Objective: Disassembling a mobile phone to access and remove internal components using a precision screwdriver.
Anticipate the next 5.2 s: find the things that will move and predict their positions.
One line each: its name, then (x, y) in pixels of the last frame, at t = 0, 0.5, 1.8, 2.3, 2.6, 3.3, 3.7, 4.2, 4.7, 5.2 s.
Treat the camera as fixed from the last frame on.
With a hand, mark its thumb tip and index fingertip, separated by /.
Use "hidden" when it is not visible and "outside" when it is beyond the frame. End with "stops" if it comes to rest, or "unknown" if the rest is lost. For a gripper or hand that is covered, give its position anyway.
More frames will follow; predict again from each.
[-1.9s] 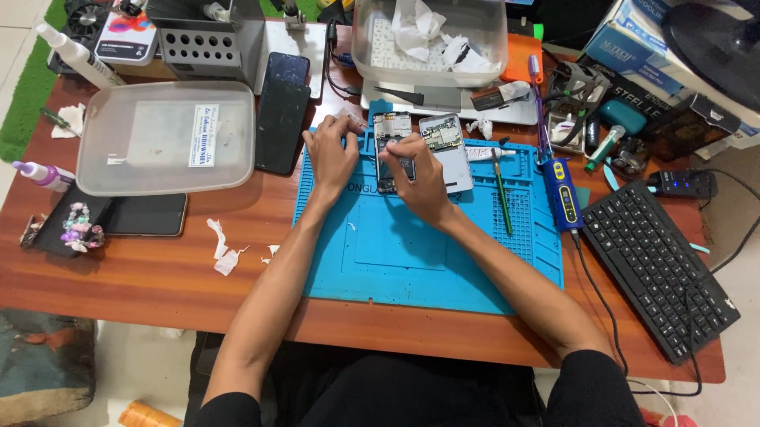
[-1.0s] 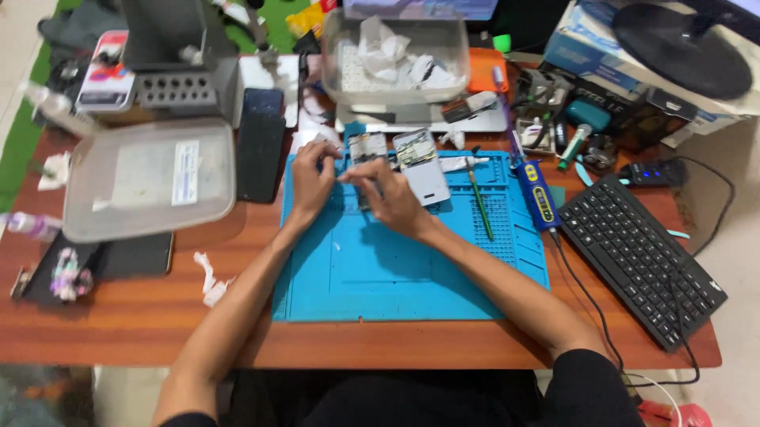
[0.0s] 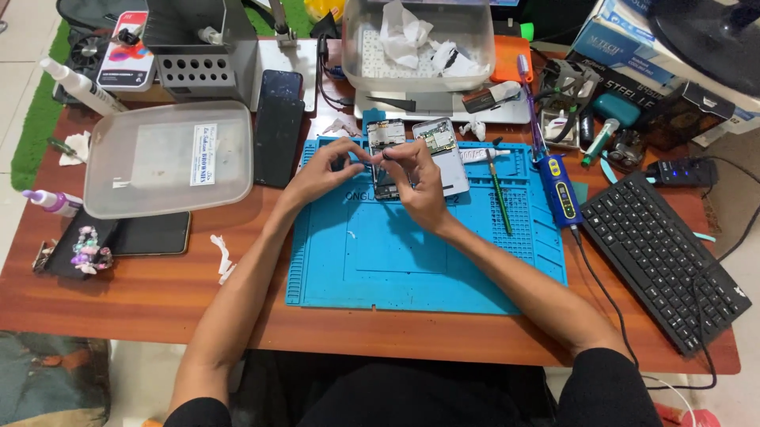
precision screwdriver: (384, 159) (385, 169) (403, 149) (394, 159) (394, 157) (390, 159) (385, 172) (380, 174) (375, 167) (379, 177)
left hand: (363, 166)/(370, 158) (357, 159)/(366, 150) (371, 178)/(370, 175) (373, 180)/(370, 175) (371, 186)/(370, 181) (341, 135)/(354, 144) (319, 121)/(339, 127) (318, 121)/(339, 127) (321, 123)/(340, 128) (324, 124)/(340, 129)
right hand: (386, 162)/(388, 155) (380, 176)/(382, 170) (418, 133)/(429, 121) (402, 147)/(410, 134) (404, 147)/(414, 134) (390, 161)/(395, 146) (379, 174)/(381, 166) (365, 193)/(376, 185) (375, 173)/(372, 166) (374, 179)/(380, 173)

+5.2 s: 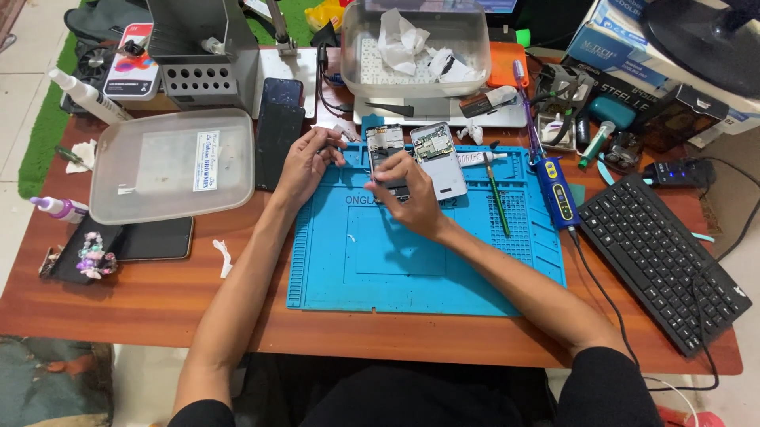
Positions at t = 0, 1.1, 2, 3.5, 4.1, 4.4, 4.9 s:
precision screwdriver: (376, 180) (374, 172) (388, 162) (409, 147) (408, 146) (410, 145) (397, 158)
left hand: (323, 130)/(339, 134) (366, 184)/(368, 180) (370, 195)/(371, 184) (365, 171)/(367, 168) stops
right hand: (372, 182)/(378, 176) (371, 180)/(377, 162) (394, 161)/(403, 141) (406, 150)/(409, 136) (406, 150)/(410, 140) (407, 149)/(412, 140) (401, 169)/(399, 156)

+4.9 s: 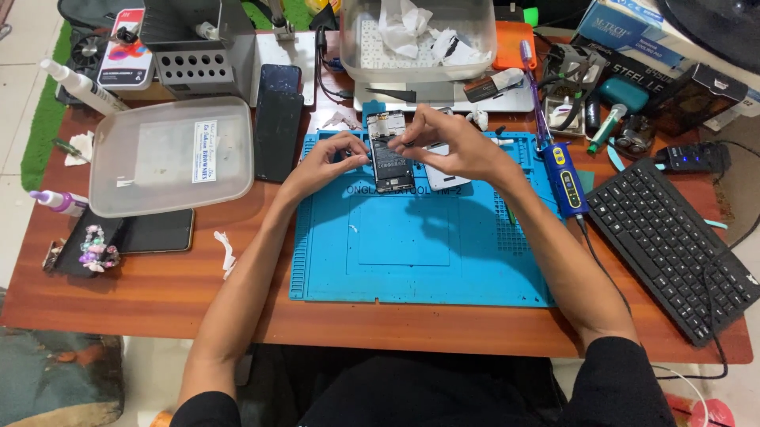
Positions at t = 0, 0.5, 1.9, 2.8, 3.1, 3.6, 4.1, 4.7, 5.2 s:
opened phone chassis: (391, 152) (391, 152) (391, 152) (389, 150) (390, 151) (386, 126) (368, 183) (392, 153) (397, 169)
precision screwdriver: (400, 145) (409, 144) (419, 204) hidden hidden (431, 217) stops
black phone battery: (391, 160) (391, 160) (391, 160) (387, 157) (388, 157) (391, 129) (379, 176) (398, 142) (403, 162)
small black speaker cover: (394, 184) (394, 184) hidden hidden hidden hidden (398, 158) (402, 116) (408, 131)
left hand: (367, 161)/(369, 158) (367, 161)/(367, 158) (367, 160)/(369, 158) (369, 155)/(370, 156) (355, 133)/(360, 142) (359, 139)/(374, 150) (368, 151)/(404, 174) (368, 114)/(423, 142) (380, 131)/(425, 151)
right hand: (404, 156)/(402, 142) (410, 148)/(406, 135) (397, 179)/(392, 170) (373, 184)/(395, 135) (371, 186)/(388, 129) (381, 150)/(395, 108) (409, 176)/(381, 133) (422, 122)/(418, 108) (414, 140)/(411, 124)

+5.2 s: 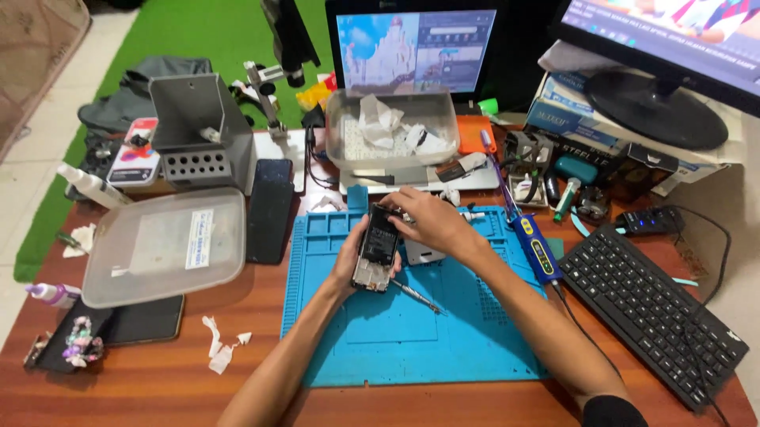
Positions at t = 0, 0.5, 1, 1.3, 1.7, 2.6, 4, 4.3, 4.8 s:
opened phone chassis: (378, 249) (375, 251) (375, 251) (375, 251) (376, 250) (378, 255) (384, 259) (370, 243) (362, 239)
black phone battery: (380, 244) (377, 246) (379, 248) (378, 248) (379, 248) (380, 251) (387, 256) (371, 236) (363, 231)
small black speaker cover: (385, 215) (383, 215) (383, 217) (383, 216) (380, 217) (386, 218) (386, 219) (421, 192) (418, 229)
left hand: (360, 216)/(403, 230) (364, 217)/(404, 236) (367, 218)/(406, 239) (368, 218)/(403, 241) (369, 219)/(402, 244) (370, 220)/(408, 242) (375, 228)/(412, 246) (347, 205)/(401, 215) (333, 203)/(388, 204)
right hand: (391, 223)/(387, 209) (391, 222)/(381, 208) (393, 223)/(383, 208) (393, 222)/(383, 207) (393, 224)/(381, 202) (388, 222)/(385, 210) (394, 216)/(383, 207) (418, 187)/(412, 179) (428, 215)/(418, 209)

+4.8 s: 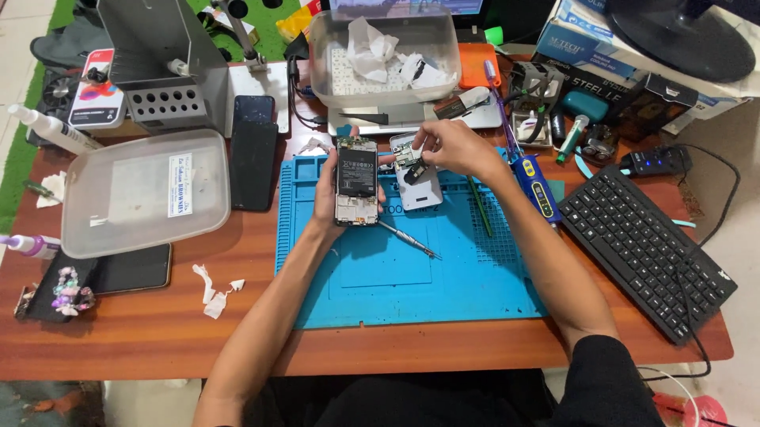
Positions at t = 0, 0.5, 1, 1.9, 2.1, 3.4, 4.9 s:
black phone battery: (356, 173) (358, 176) (368, 184) (353, 174) (353, 173) (352, 174) (390, 152)
left hand: (322, 142)/(383, 143) (333, 148)/(376, 137) (344, 153)/(396, 174) (332, 140)/(377, 136) (333, 139)/(384, 151) (333, 136)/(384, 160) (341, 151)/(374, 134)
right hand: (427, 155)/(416, 149) (401, 147)/(400, 141) (381, 155)/(376, 152) (371, 195)/(364, 188) (374, 194)/(366, 195) (375, 190)/(364, 193) (396, 136)/(389, 117)

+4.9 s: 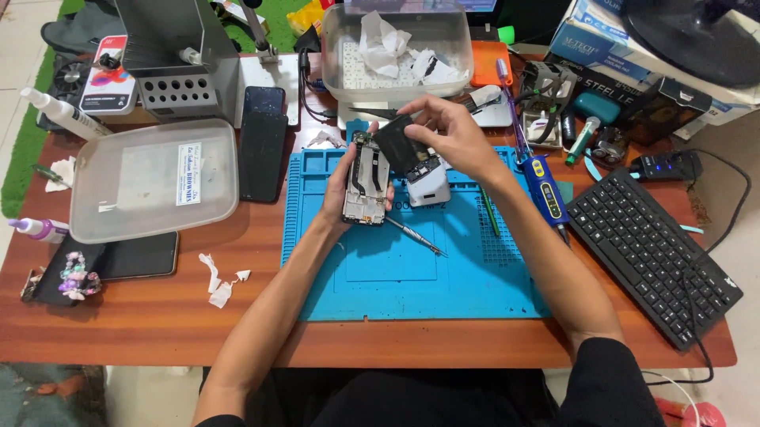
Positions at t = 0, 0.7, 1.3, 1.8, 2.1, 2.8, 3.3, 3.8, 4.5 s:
black phone battery: (401, 146) (427, 156) (428, 162) (442, 173) (437, 179) (423, 163) (417, 173) (417, 173) hidden
white phone back cover: (427, 181) (427, 181) (427, 181) (427, 181) (427, 181) (420, 165) (419, 173) (419, 173) hidden
left hand: (351, 144)/(384, 128) (348, 143)/(373, 124) (346, 144)/(372, 124) (345, 143)/(372, 125) (345, 143)/(373, 124) (348, 145)/(377, 129) (346, 143)/(376, 125) (345, 143)/(378, 126) (358, 147)/(406, 175)
right hand: (407, 131)/(400, 111) (428, 129)/(425, 129) (436, 137)/(430, 142) (435, 143)/(435, 159) (430, 152)/(435, 169) (423, 131)/(423, 142) (421, 132)/(418, 126) (394, 148)/(391, 144) (386, 152)/(386, 148)

